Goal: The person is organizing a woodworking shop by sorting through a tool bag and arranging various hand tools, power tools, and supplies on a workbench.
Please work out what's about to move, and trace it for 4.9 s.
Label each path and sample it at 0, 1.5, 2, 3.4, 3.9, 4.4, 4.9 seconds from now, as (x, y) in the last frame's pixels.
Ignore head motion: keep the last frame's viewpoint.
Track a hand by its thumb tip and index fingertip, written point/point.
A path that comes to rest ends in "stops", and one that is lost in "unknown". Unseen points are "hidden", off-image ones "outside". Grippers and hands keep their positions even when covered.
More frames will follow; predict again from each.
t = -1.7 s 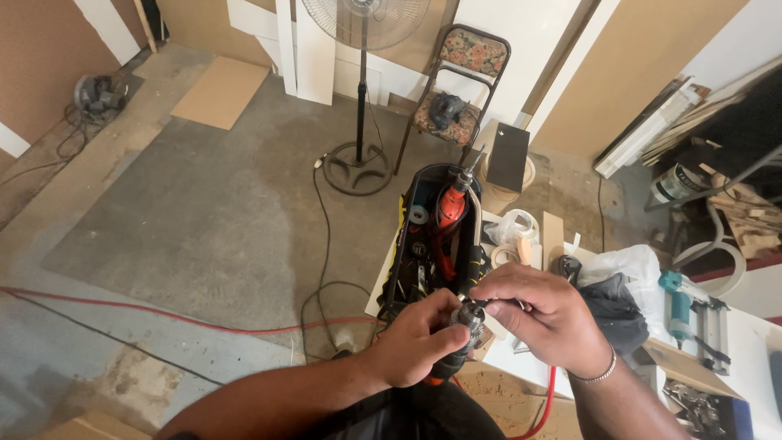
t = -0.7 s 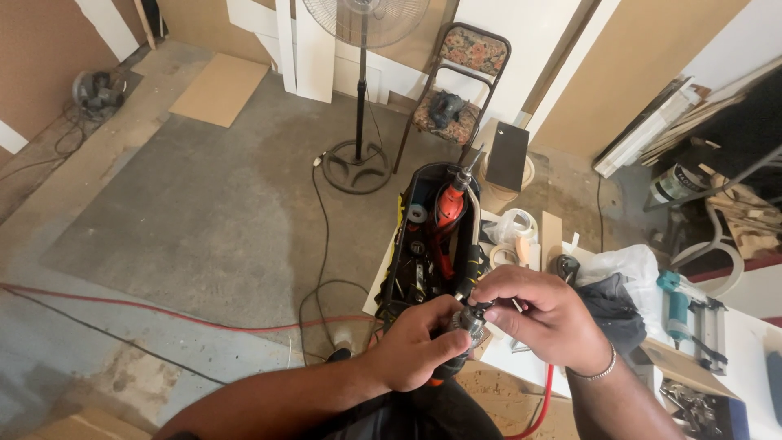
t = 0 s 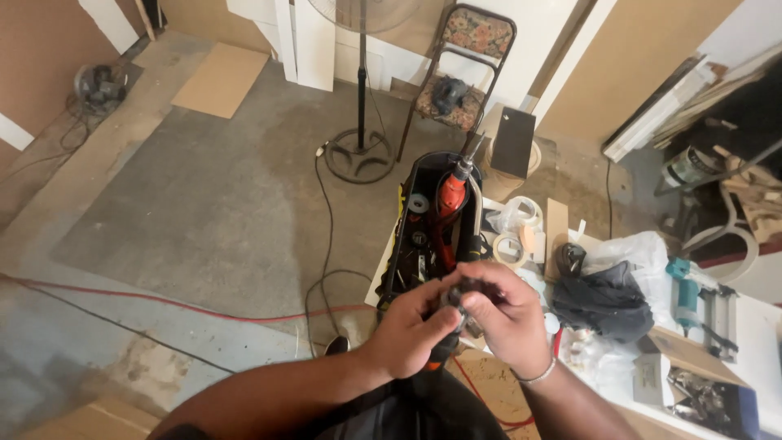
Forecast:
black and orange corded drill: (450, 332) (319, 273) (290, 323) (341, 295) (330, 286) (304, 345) (321, 327)
red-handled chuck key: hidden (316, 279) hidden (388, 292) hidden hidden hidden
left hand: (456, 314)/(475, 291) (331, 258)/(353, 272) (297, 357)/(287, 332) (363, 268)/(380, 285) (344, 299)/(346, 297) (302, 369)/(313, 356) (332, 351)/(356, 350)
right hand: (465, 298)/(463, 271) (294, 291)/(352, 242) (276, 377)/(247, 376) (382, 290)/(387, 285) (264, 327)/(327, 260) (321, 385)/(314, 358) (296, 339)/(293, 300)

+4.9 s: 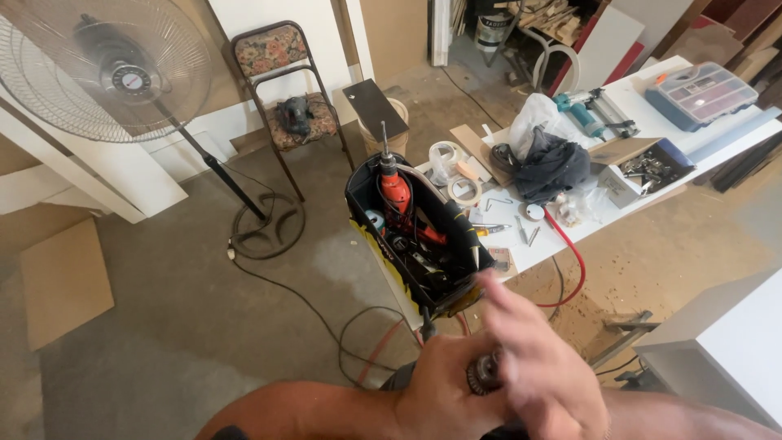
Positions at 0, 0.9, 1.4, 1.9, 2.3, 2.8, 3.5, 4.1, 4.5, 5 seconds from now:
black and orange corded drill: (485, 376) (456, 330) (452, 342) (440, 356) (486, 422) (505, 350) (427, 303) (317, 273) (316, 272) (309, 281)
red-handled chuck key: hidden (482, 294) (479, 328) hidden hidden hidden (433, 255) (431, 231) stops
left hand: (524, 384)/(524, 363) (464, 305)/(464, 286) (475, 314)/(481, 305) (509, 426)/(494, 429) outside/(518, 417) (545, 349)/(533, 335) (433, 267)/(431, 272) (311, 237)/(319, 254) (313, 238)/(319, 253) (308, 247)/(313, 261)
right hand: (531, 406)/(505, 381) (487, 303)/(487, 297) (469, 344)/(471, 284) (516, 425)/(515, 412) outside (552, 332)/(547, 319) (445, 258)/(447, 266) (438, 224)/(443, 230) (445, 227)/(445, 233) (441, 219)/(443, 225)

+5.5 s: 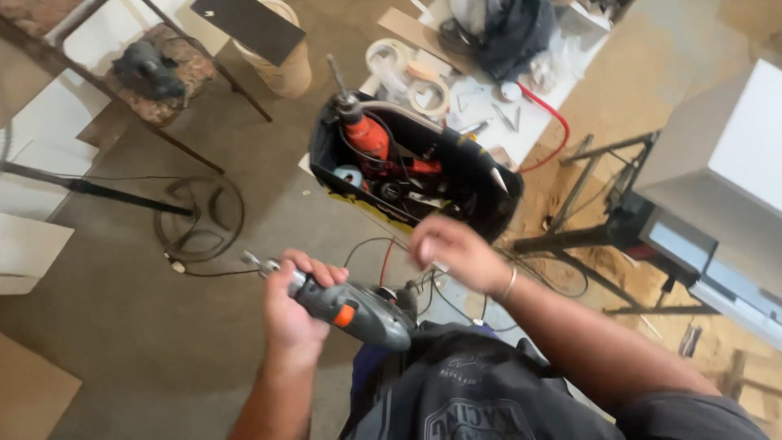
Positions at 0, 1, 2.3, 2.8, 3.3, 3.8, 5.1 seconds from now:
black and orange corded drill: (342, 308) (611, 290) (702, 364) (735, 418) (672, 367) outside outside
black extension cord: (434, 284) (577, 366) (642, 404) outside (660, 436) outside (666, 384)
left hand: (290, 263)/(307, 272) (627, 311)/(600, 261) (701, 399)/(669, 344) outside/(723, 394) (684, 391)/(649, 338) outside/(713, 427) (623, 413)/(642, 407)
right hand: (423, 245)/(412, 240) (629, 398)/(621, 399) (677, 406)/(691, 411) outside (689, 433)/(693, 430) (739, 427)/(723, 436) outside

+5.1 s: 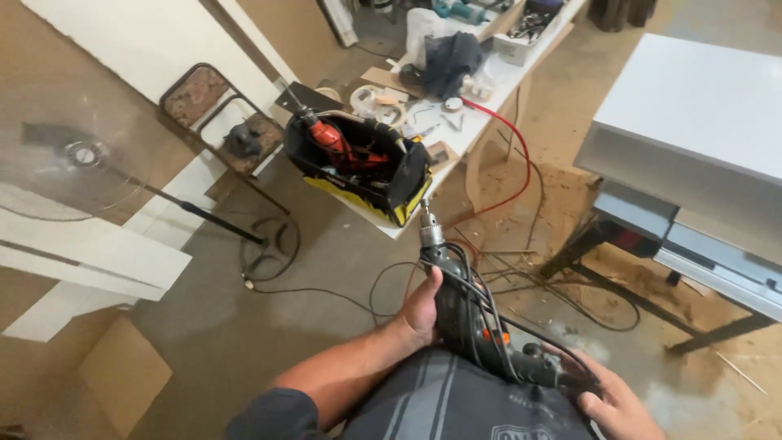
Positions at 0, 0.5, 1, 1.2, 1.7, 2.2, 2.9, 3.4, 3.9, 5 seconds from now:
black and orange corded drill: (462, 308) (432, 264) (359, 170) (328, 132) (305, 121) (319, 148) (296, 139) (292, 138) (280, 136) (218, 225)
black and yellow tool bag: (359, 165) (359, 165) (359, 165) (359, 165) (359, 165) (359, 165) (354, 160) (354, 158) (348, 158) (262, 174)
black extension cord: (538, 291) (493, 256) (419, 191) (403, 207) (410, 218) (410, 201) (387, 186) hidden hidden (414, 222)
left hand: (436, 271)/(477, 285) (404, 237)/(420, 228) (337, 141)/(338, 131) (298, 94)/(301, 84) (308, 119)/(307, 110) (318, 140)/(315, 137) (362, 135)/(362, 112) (351, 123)/(347, 120) (332, 118)/(327, 125) (236, 141)/(226, 150)
right hand: (577, 390)/(546, 352) (498, 314)/(487, 287) (409, 227)/(415, 207) (396, 203)/(414, 189) (432, 210)/(432, 200) (419, 198)/(422, 194) (381, 179)/(392, 165) (386, 187)/(402, 166) (383, 178)/(404, 152) (422, 214)/(423, 212)

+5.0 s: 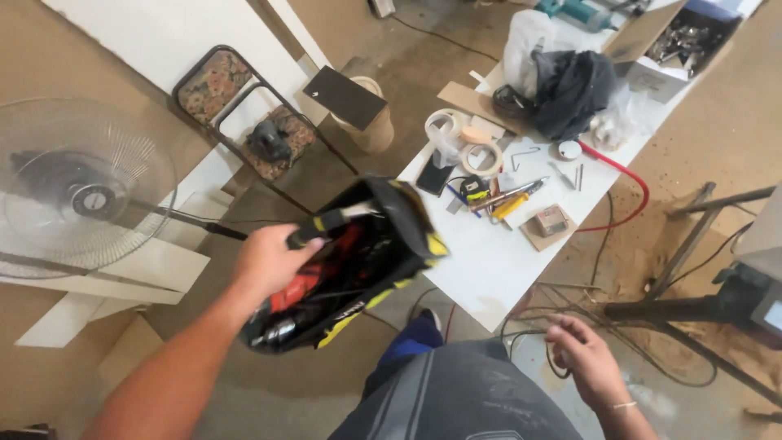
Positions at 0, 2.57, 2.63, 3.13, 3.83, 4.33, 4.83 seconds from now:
black and yellow tool bag: (345, 266) (324, 29) (327, 30) (325, 30) hidden hidden hidden
black extension cord: (538, 336) (354, 214) (352, 206) (347, 221) (346, 267) (373, 326) (413, 338)
left hand: (321, 241)/(305, 248) (336, 43)/(329, 54) (337, 46)/(328, 55) (355, 70)/(355, 72) (340, 283)/(354, 296) (412, 228)/(415, 243) (498, 226)/(500, 230)
right hand: (553, 331)/(547, 319) (322, 221)/(336, 230) (318, 211)/(332, 221) (329, 220)/(342, 236) (314, 260)/(367, 255) (294, 413)/(290, 418) outside

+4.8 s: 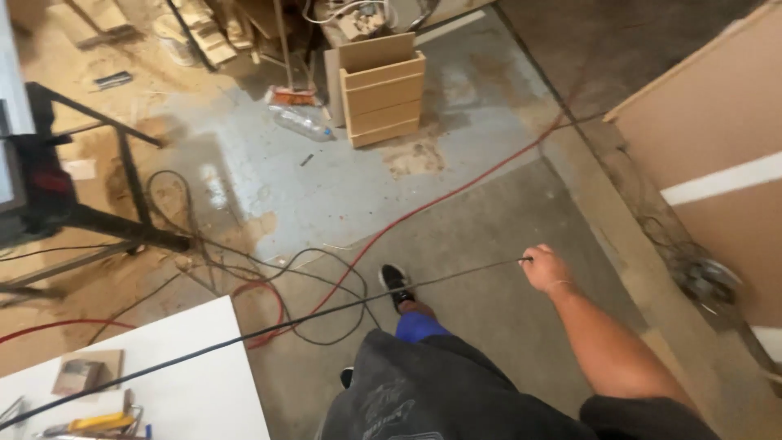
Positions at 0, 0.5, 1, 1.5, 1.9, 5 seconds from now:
black extension cord: (281, 325) (359, 146) (335, 57) outside (338, 23) hidden
left hand: (43, 412)/(48, 405) (217, 210)/(201, 179) (314, 32)/(315, 37) outside outside (8, 385)/(4, 391)
right hand: (525, 261)/(526, 262) (503, 145)/(507, 149) (357, 87)/(355, 88) outside (354, 24)/(345, 23) outside

